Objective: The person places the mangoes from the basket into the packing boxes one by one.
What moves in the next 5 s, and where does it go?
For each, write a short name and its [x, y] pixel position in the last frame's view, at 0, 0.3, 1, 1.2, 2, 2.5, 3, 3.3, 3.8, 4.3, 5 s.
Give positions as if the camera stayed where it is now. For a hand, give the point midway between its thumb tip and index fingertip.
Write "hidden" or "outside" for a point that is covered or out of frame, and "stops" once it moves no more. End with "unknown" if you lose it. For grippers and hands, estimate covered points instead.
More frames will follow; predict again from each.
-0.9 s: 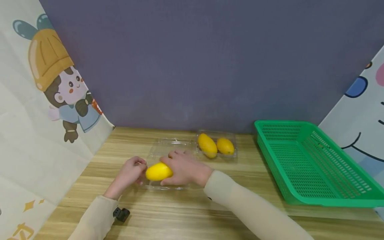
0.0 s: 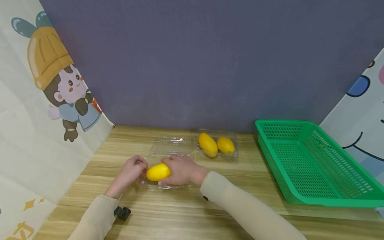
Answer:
large yellow mango: [166, 171] [167, 175] [162, 179] stops
clear plastic clamshell box: [170, 164] [170, 164] [168, 166] [168, 166] [164, 168] [162, 168] [161, 165] [159, 166] [159, 174] [159, 175] [160, 177]
left hand: [147, 165] [147, 166] [144, 167] [143, 167] [139, 168] stops
right hand: [160, 173] [159, 174] [174, 152] [180, 150] [187, 161] [184, 159] [183, 159] [183, 158] [185, 158] [185, 161] [185, 163]

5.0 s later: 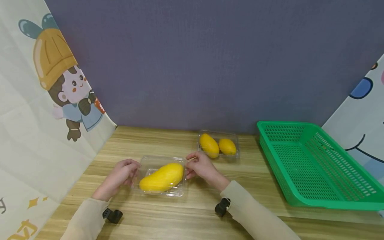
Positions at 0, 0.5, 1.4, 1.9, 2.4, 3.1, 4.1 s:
left hand: [139, 167] [140, 167] [143, 166] [144, 166] [144, 167] [141, 175] [141, 183]
right hand: [187, 163] [189, 169] [189, 197] stops

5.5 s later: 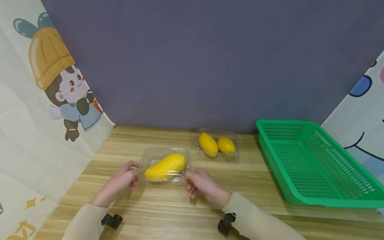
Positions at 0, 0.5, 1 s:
left hand: [140, 172] [142, 162] unknown
right hand: [186, 185] [185, 176] unknown

